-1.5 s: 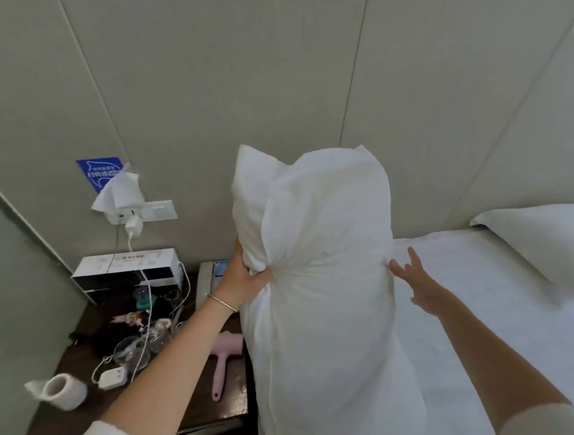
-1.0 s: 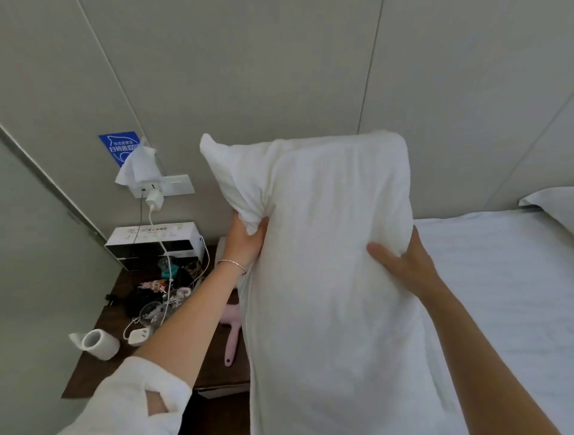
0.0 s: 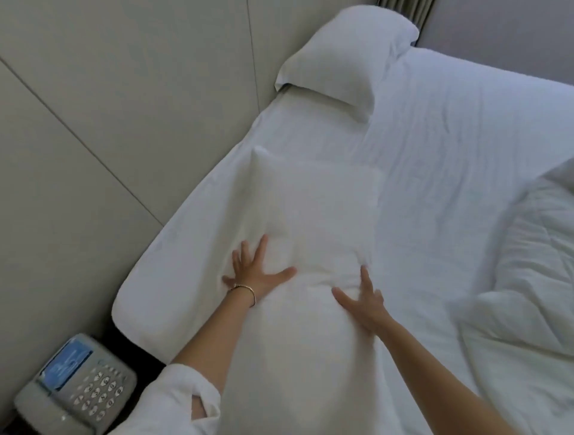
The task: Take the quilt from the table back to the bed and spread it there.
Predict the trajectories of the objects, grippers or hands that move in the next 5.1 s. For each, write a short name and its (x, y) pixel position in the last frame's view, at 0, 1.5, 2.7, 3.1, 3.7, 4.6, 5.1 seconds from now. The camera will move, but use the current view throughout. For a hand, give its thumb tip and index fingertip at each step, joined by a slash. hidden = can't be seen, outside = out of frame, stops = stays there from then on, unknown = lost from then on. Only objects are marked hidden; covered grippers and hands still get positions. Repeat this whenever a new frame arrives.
white pillow: (305, 296) (244, 210) (362, 177) stops
white quilt: (529, 314) (529, 314) (529, 314) (529, 314) (529, 314) outside outside
left hand: (296, 270)/(262, 237) (212, 187)/(189, 174) (482, 390)/(468, 382) outside outside outside outside
right hand: (330, 288)/(365, 268) (246, 201)/(283, 174) (522, 420)/(543, 406) outside outside outside outside

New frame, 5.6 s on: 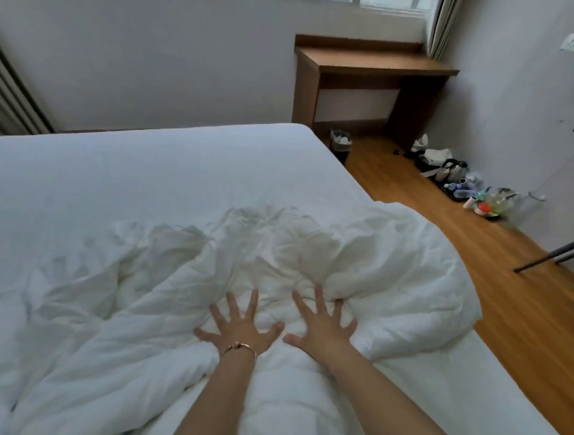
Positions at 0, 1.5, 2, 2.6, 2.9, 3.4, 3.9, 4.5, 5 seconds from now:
white quilt: (251, 314) outside outside outside outside outside outside outside outside
left hand: (284, 321)/(252, 289) outside outside outside outside outside unknown
right hand: (283, 334)/(297, 289) outside outside outside outside unknown

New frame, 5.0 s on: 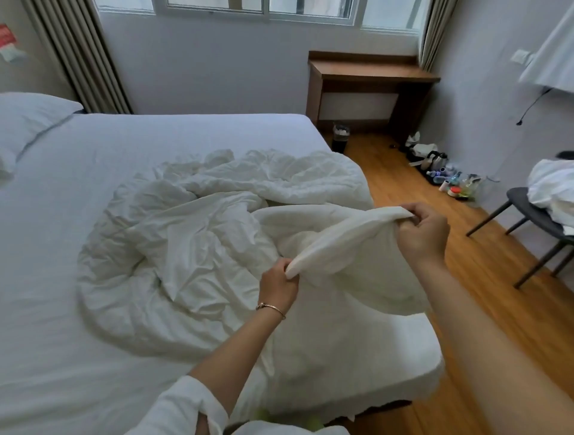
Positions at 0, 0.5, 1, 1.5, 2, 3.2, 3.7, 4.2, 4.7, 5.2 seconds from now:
white quilt: (238, 260) (251, 257) (242, 247) (208, 252) (190, 257) (2, 286) (28, 306) (46, 291) outside outside
left hand: (292, 269)/(291, 265) (348, 284)/(331, 248) (323, 245)/(321, 232) (248, 233)/(259, 223) (178, 250)/(194, 231) outside outside outside outside outside
right hand: (405, 221)/(391, 209) (364, 222)/(356, 216) (316, 261)/(308, 217) (297, 268)/(320, 207) (256, 278)/(276, 237) outside outside/(2, 286) (48, 273)/(57, 270) outside outside

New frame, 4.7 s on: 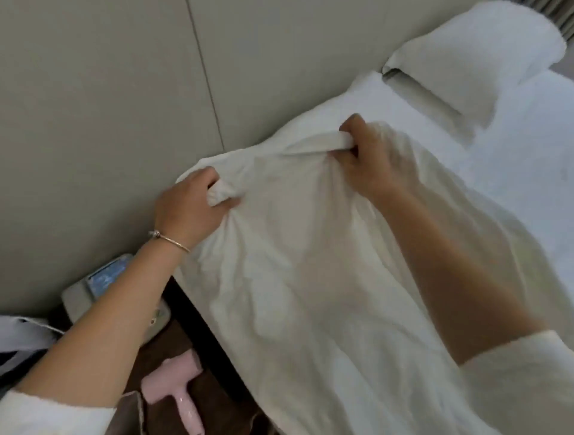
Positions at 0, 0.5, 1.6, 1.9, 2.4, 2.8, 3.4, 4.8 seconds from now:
white quilt: (368, 296) (313, 271) (480, 380) outside outside outside outside outside
left hand: (240, 194)/(214, 192) (275, 225)/(259, 188) outside outside outside outside outside outside
right hand: (340, 151)/(344, 147) (277, 175)/(281, 145) outside outside outside outside outside outside

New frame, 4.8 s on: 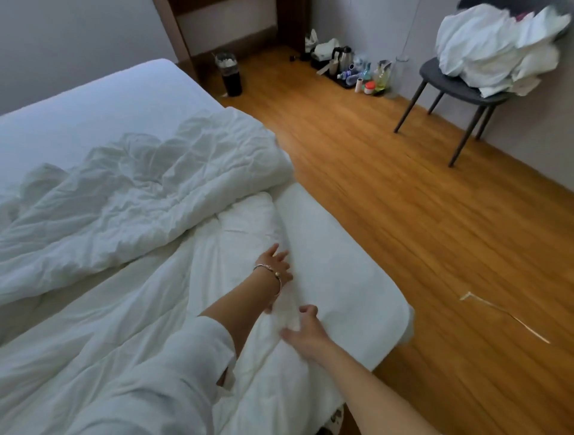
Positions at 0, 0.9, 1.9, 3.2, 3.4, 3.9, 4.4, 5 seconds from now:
white quilt: (152, 260) (80, 316) (193, 272) (280, 241) (264, 240) (244, 212) (198, 197) (149, 194)
left hand: (271, 305)/(289, 275) (206, 306)/(207, 291) (287, 294)/(312, 275) (387, 290)/(359, 254) (383, 263)/(359, 254) (340, 199)/(310, 193) (273, 152)/(250, 162) (206, 132)/(186, 136)
right hand: (282, 331)/(301, 314) (290, 325)/(287, 336) (320, 341)/(366, 309) (430, 315)/(398, 293) (434, 306)/(400, 288) (367, 175)/(348, 166) (289, 111)/(276, 115) (219, 131)/(200, 123)

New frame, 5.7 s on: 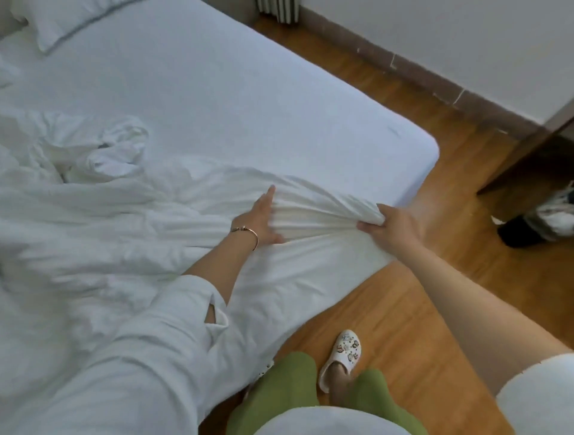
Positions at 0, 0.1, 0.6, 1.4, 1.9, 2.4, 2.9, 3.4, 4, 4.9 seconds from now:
white quilt: (143, 242) (186, 229) (247, 196) (307, 132) (326, 113) (289, 125) (280, 140) (249, 83) (212, 64) (203, 20)
left hand: (285, 241)/(275, 186) (329, 218)/(318, 161) (345, 174)/(330, 164) (393, 129)/(378, 106) (389, 115)/(376, 106) (375, 98)/(350, 101) (353, 104)/(327, 107) (370, 77)/(355, 86) (298, 40)/(289, 50) outside
right hand: (356, 222)/(362, 217) (395, 204)/(403, 201) (395, 169)/(410, 171) (431, 124)/(425, 106) (426, 111)/(402, 114) (365, 80)/(347, 89) (322, 81)/(322, 98) (308, 90)/(304, 97) (293, 34)/(274, 38) outside/(246, 7)

